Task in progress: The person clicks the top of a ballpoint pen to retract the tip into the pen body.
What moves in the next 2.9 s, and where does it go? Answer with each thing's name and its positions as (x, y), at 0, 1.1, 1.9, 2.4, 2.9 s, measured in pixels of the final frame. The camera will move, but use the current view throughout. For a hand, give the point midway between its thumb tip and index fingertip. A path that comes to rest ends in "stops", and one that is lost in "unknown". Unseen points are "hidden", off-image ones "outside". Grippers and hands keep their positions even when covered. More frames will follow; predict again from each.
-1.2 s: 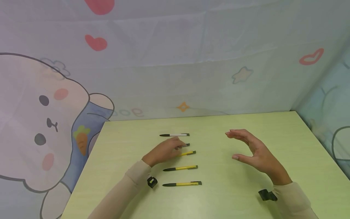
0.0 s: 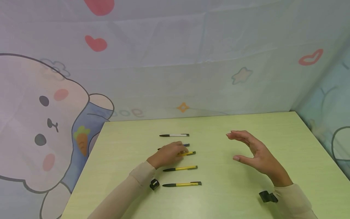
yellow ballpoint pen: (184, 155) (186, 155) (184, 149) (184, 145) (182, 147)
left hand: (184, 152) (184, 152) (184, 146) (184, 141) (184, 139)

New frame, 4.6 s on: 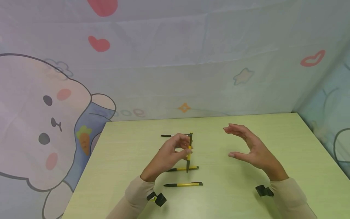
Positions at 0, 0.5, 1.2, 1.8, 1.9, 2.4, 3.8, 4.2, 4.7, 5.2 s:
yellow ballpoint pen: (189, 153) (191, 153) (194, 153) (196, 153) stops
left hand: (190, 144) (192, 144) (193, 144) (196, 144) stops
right hand: (225, 138) (217, 139) (210, 140) (201, 144) (200, 145) (196, 146) stops

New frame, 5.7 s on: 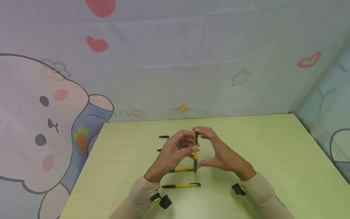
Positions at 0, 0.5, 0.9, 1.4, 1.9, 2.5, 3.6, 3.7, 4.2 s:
yellow ballpoint pen: (196, 153) (197, 153) (191, 147) (186, 145) (181, 144) (177, 145) (177, 148) (179, 147) (180, 151)
left hand: (195, 142) (196, 142) (190, 138) (185, 136) (180, 135) (179, 136) (181, 142) (181, 144) (181, 147)
right hand: (195, 146) (196, 145) (201, 142) (204, 141) (206, 142) (216, 145) (228, 149) stops

